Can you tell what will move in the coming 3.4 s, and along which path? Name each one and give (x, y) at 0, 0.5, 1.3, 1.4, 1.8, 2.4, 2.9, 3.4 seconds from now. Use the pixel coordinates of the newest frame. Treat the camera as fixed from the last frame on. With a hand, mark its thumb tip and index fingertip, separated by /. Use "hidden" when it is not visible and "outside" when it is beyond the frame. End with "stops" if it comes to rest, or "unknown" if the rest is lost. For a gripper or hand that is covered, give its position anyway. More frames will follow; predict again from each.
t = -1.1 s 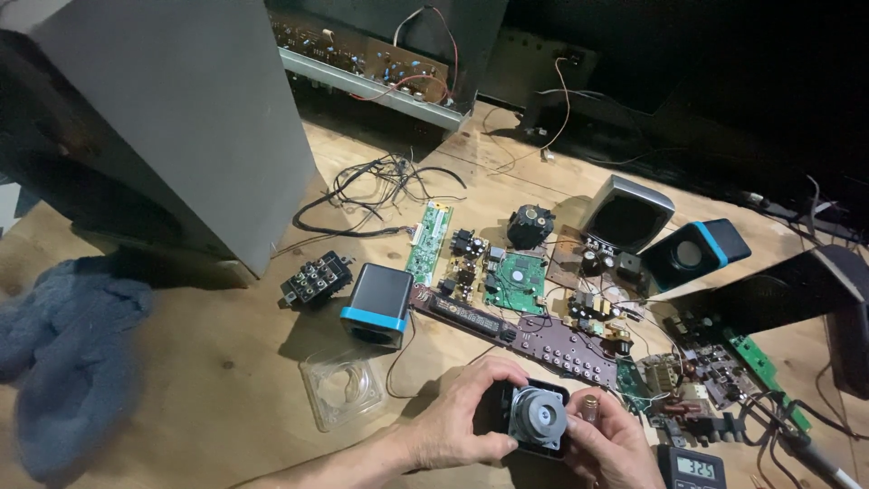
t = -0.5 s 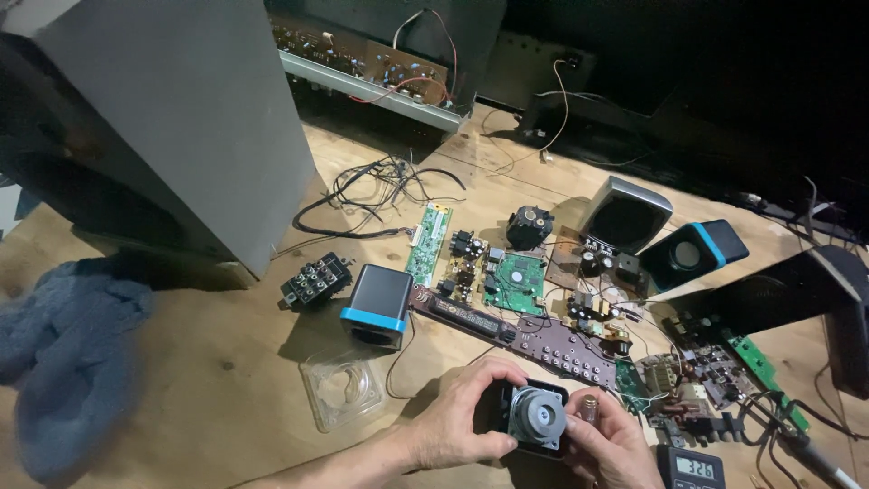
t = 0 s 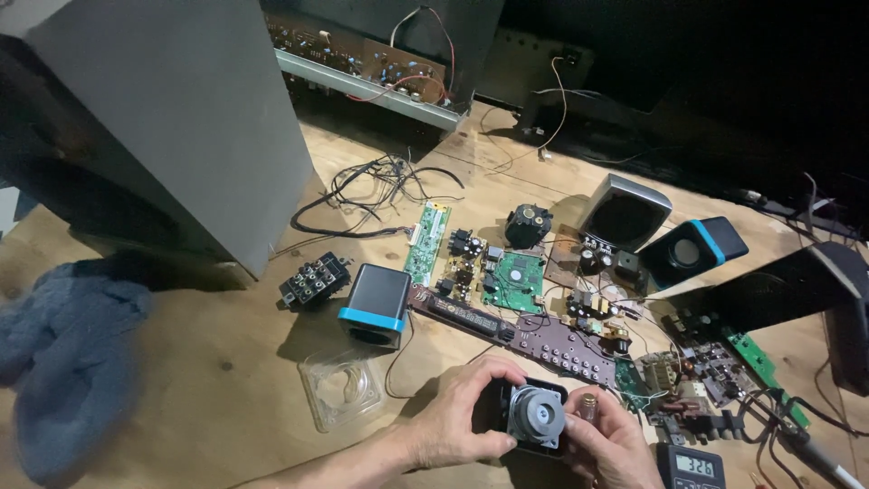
small black speaker with exposed grey driver: (538, 416) (537, 415) (537, 413) (537, 413) (539, 413) (542, 414) (549, 420) (562, 437)
metal audio plug with cable: (588, 407) (589, 407) (589, 406) (589, 407) (588, 406) (580, 406) (582, 407) (642, 401)
left hand: (505, 443)/(519, 386) (508, 442)/(519, 385) (501, 441)/(519, 380) (502, 440)/(520, 380) (516, 444)/(528, 381) (525, 444)/(538, 390) (529, 452)/(544, 393) (533, 458)/(536, 386)
right hand: (567, 417)/(568, 409) (567, 416)/(569, 408) (568, 417)/(569, 411) (568, 417)/(570, 410) (568, 417)/(570, 409) (560, 416)/(560, 411) (561, 419)/(561, 412) (620, 395)/(608, 397)

